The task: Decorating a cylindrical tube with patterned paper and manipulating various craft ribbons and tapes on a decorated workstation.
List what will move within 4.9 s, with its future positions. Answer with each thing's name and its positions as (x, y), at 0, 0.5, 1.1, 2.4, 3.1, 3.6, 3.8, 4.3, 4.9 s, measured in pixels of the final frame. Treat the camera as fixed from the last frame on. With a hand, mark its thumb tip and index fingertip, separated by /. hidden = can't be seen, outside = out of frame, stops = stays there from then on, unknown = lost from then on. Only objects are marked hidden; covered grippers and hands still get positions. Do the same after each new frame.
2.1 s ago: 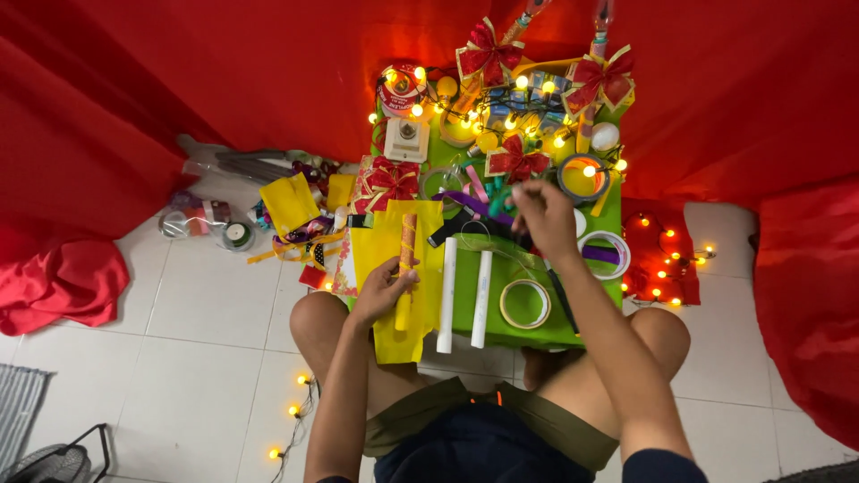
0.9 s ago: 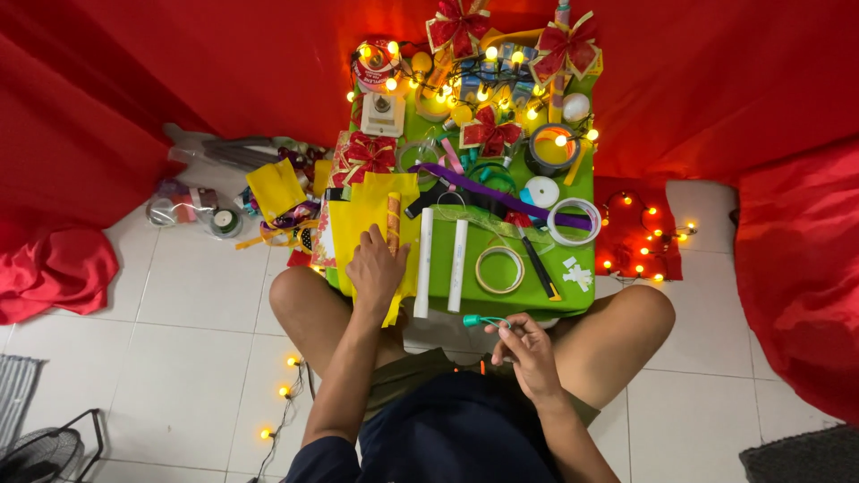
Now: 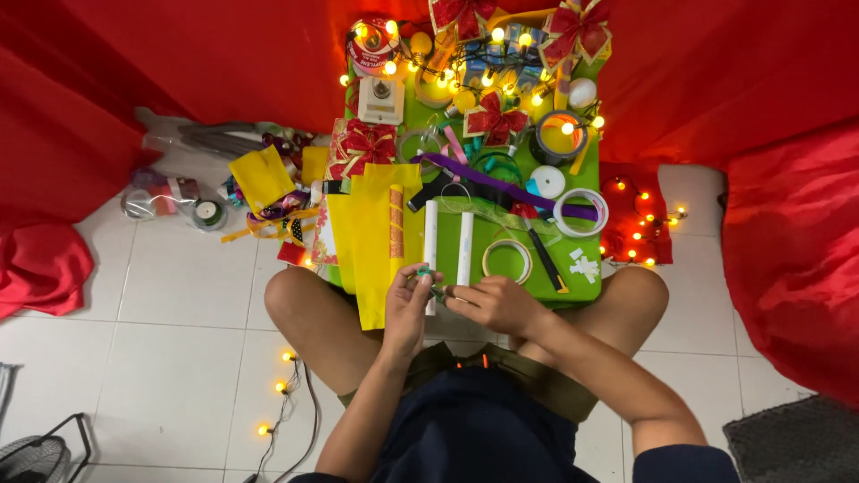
teal bulb socket with wire: (425, 275) (397, 270) (413, 272) (459, 283) (480, 292) (478, 291) (482, 290) (475, 291) (466, 300)
clear candle-shaped light bulb: hidden hidden hidden (505, 256) (520, 276) (516, 273) (519, 275) (513, 275) (503, 282)
small round light bulb: (443, 291) (521, 138) hidden hidden hidden hidden hidden hidden hidden
left hand: (427, 278)/(426, 265) (395, 275)/(402, 260) (412, 278)/(422, 262) (459, 290)/(459, 278) (479, 298)/(482, 288) (480, 300)/(477, 285) (485, 296)/(483, 285) (476, 298)/(473, 287) (468, 308)/(464, 296)
right hand: (455, 298)/(447, 298) (512, 144)/(512, 136) (527, 144)/(537, 111) (530, 263)/(529, 247) (537, 284)/(532, 266) (528, 272)/(524, 255) (535, 249)/(520, 254) (513, 278)/(504, 249) (501, 296)/(499, 277)

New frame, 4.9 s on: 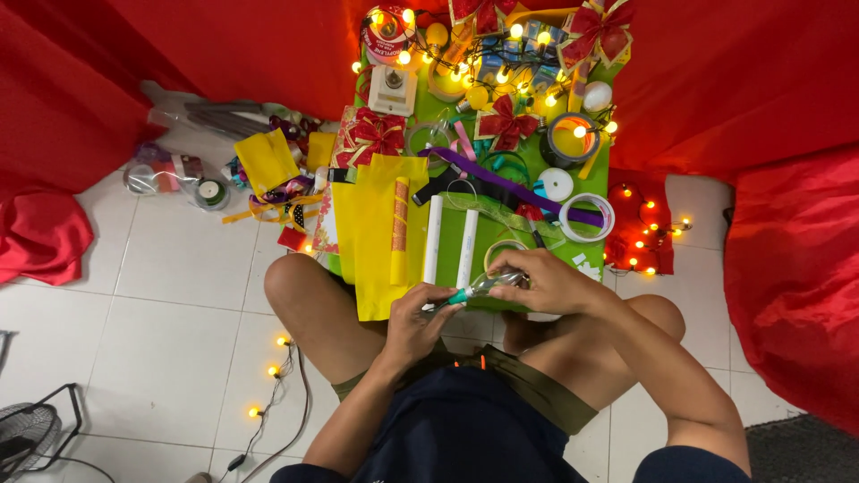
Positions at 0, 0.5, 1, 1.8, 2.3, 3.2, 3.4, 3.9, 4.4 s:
yellow tube wrapped in orange patterned paper: (399, 231) (399, 231) (396, 209) (444, 303) (442, 306) (451, 319) (456, 324) (464, 322) (464, 322)
teal bulb socket with wire: (458, 297) (465, 295) (548, 245) (557, 289) (548, 297) (506, 296) (514, 295) (527, 301) (522, 300)
clear candle-shaped light bulb: (497, 280) (498, 282) (572, 259) (610, 274) (595, 271) (546, 273) (554, 267) (562, 272) (561, 272)
left hand: (459, 304)/(456, 292) (462, 299)/(463, 294) (413, 226)/(392, 203) (444, 320)/(455, 294) (440, 322)/(450, 297) (449, 337)/(459, 310) (459, 341)/(469, 315) (466, 333)/(479, 308) (465, 335)/(477, 309)
right hand: (493, 294)/(493, 275) (495, 287)/(501, 289) (579, 263)/(574, 244) (613, 291)/(602, 246) (595, 291)/(590, 240) (532, 295)/(544, 245) (548, 286)/(554, 233) (562, 292)/(576, 226) (545, 304)/(572, 232)

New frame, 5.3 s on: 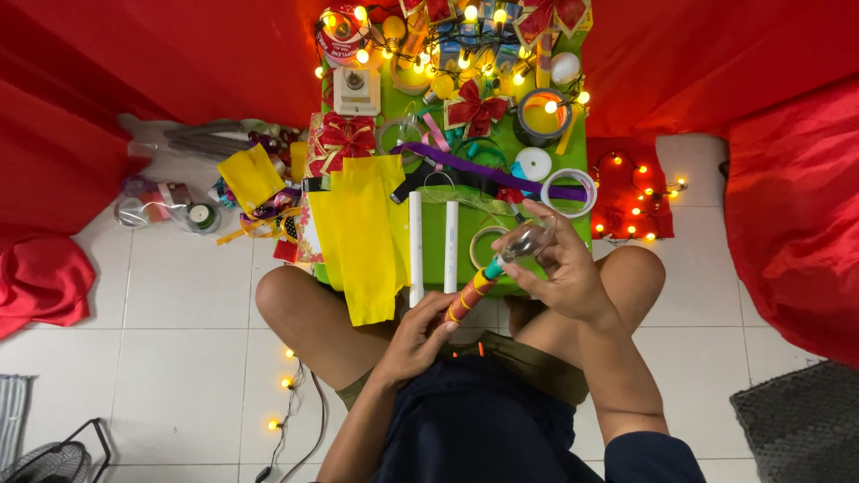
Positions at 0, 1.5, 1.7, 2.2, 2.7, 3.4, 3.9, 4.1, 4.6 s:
yellow tube wrapped in orange patterned paper: (456, 310) (456, 309) (456, 308) (455, 304) (425, 270) (428, 258) (429, 266) (429, 266) (437, 253)
teal bulb socket with wire: (493, 270) (482, 270) (481, 269) (479, 264) (407, 206) (382, 204) (390, 206) (388, 213) (402, 191)
clear candle-shaped light bulb: (525, 240) (502, 246) (502, 245) (495, 239) (397, 171) (359, 176) (370, 176) (365, 182) (381, 156)
left hand: (453, 322)/(464, 295) (451, 319)/(462, 292) (452, 318)/(462, 292) (452, 317)/(459, 290) (423, 282)/(432, 256) (415, 268)/(419, 236) (449, 294)/(448, 264) (453, 288)/(446, 263) (432, 283)/(437, 258)
right hand: (511, 274)/(530, 200) (488, 276)/(498, 213) (486, 277)/(495, 214) (480, 271)/(490, 210) (483, 265)/(480, 235) (473, 299)/(456, 287) (475, 300)/(451, 324) (468, 303)/(452, 291) (479, 293)/(452, 299)

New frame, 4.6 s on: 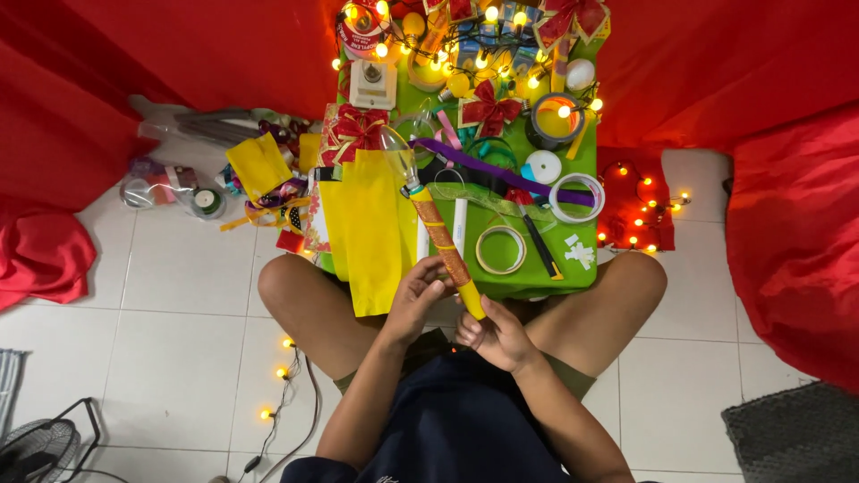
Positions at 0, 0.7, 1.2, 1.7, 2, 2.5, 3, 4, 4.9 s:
yellow tube wrapped in orange patterned paper: (447, 254) (446, 263) (445, 264) (436, 262) (406, 244) (399, 213) stops
teal bulb socket with wire: (416, 190) (408, 206) (411, 206) (408, 202) (388, 182) (400, 159) stops
clear candle-shaped light bulb: (399, 154) (390, 173) (395, 173) (393, 171) (379, 152) (402, 129) stops
left hand: (440, 283)/(446, 259) (455, 286)/(453, 264) (463, 295)/(455, 264) (437, 271)/(424, 240) (413, 248)/(395, 221) (400, 211)/(392, 197) (400, 218)/(387, 209) (380, 219)/(382, 213) (390, 220)/(388, 215)
right hand: (486, 297)/(458, 301) (484, 296)/(461, 308) (483, 298)/(462, 309) (465, 306)/(449, 297) (461, 314)/(447, 302) (550, 334)/(544, 316) (600, 301)/(613, 291) (560, 236)/(566, 223) (559, 237)/(558, 226)

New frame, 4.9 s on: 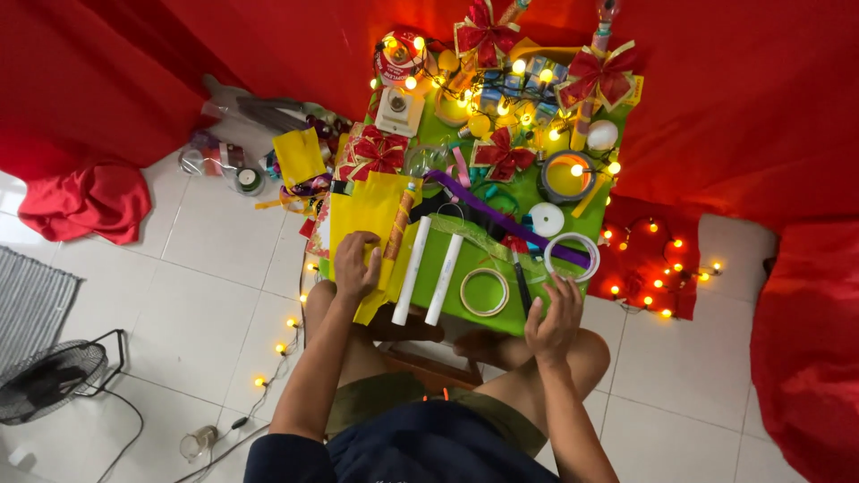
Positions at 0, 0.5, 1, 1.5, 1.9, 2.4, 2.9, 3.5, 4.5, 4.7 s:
yellow tube wrapped in orange patterned paper: (393, 241) (393, 241) (393, 241) (385, 237) (371, 236) (413, 293) (411, 316) (414, 313) (411, 311) (419, 311)
teal bulb socket with wire: (411, 188) (411, 188) (411, 188) (401, 184) (387, 175) (403, 234) (394, 243) (389, 249) (382, 249) (391, 248)
clear candle-shaped light bulb: (419, 161) (419, 161) (419, 161) (408, 158) (395, 149) (396, 199) (382, 204) (375, 212) (367, 212) (376, 213)
left hand: (377, 247)/(379, 240) (367, 245)/(371, 241) (369, 242)/(370, 238) (392, 242)/(379, 236) (375, 240)/(373, 236) (413, 316)/(422, 299) (389, 292)/(415, 266) (394, 293)/(400, 275) (401, 300)/(409, 276) (400, 305)/(417, 270)
right hand: (539, 297)/(542, 285) (533, 299)/(543, 285) (530, 315)/(532, 289) (552, 315)/(547, 286) (613, 330)/(599, 299) (414, 352)/(414, 327) (435, 359)/(417, 336) (438, 343)/(427, 325) (438, 335)/(418, 327) (445, 331)/(428, 325)

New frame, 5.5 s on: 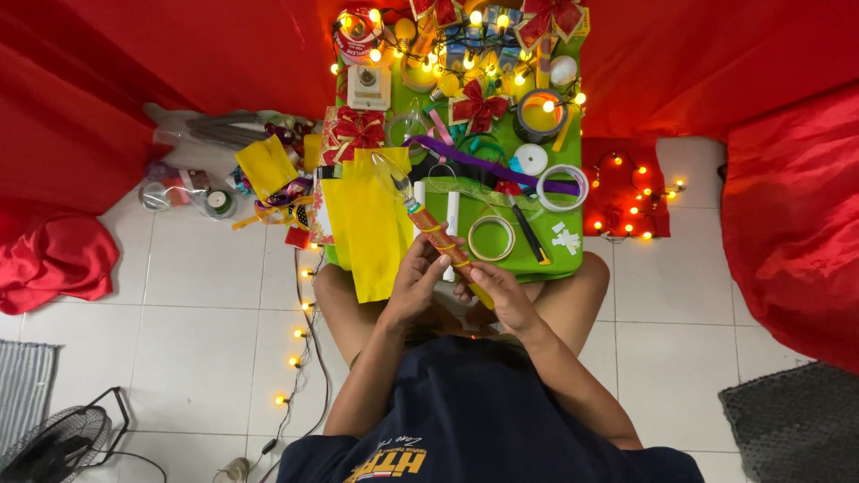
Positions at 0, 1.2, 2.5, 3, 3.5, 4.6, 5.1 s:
yellow tube wrapped in orange patterned paper: (452, 255) (402, 235) (382, 227) (378, 226) (378, 233) (456, 270) (439, 261)
teal bulb socket with wire: (413, 207) (377, 177) (359, 175) (355, 175) (350, 181) (409, 219) (385, 217)
clear candle-shaped light bulb: (391, 174) (366, 152) (347, 150) (343, 150) (338, 158) (389, 196) (363, 197)
black polka-dot ribbon: (428, 165) (428, 165) (406, 163) (410, 167) (512, 172) (491, 265) (486, 266)
left hand: (447, 261)/(445, 225) (400, 222)/(391, 210) (380, 218)/(375, 204) (378, 218)/(374, 204) (374, 221)/(369, 205) (444, 262)/(440, 240) (428, 257)/(419, 240)
right hand: (474, 273)/(461, 268) (476, 281)/(467, 266) (415, 165)/(418, 161) (424, 168)/(423, 164) (543, 186)/(556, 177) (492, 265)/(496, 261) (481, 272)/(487, 268)

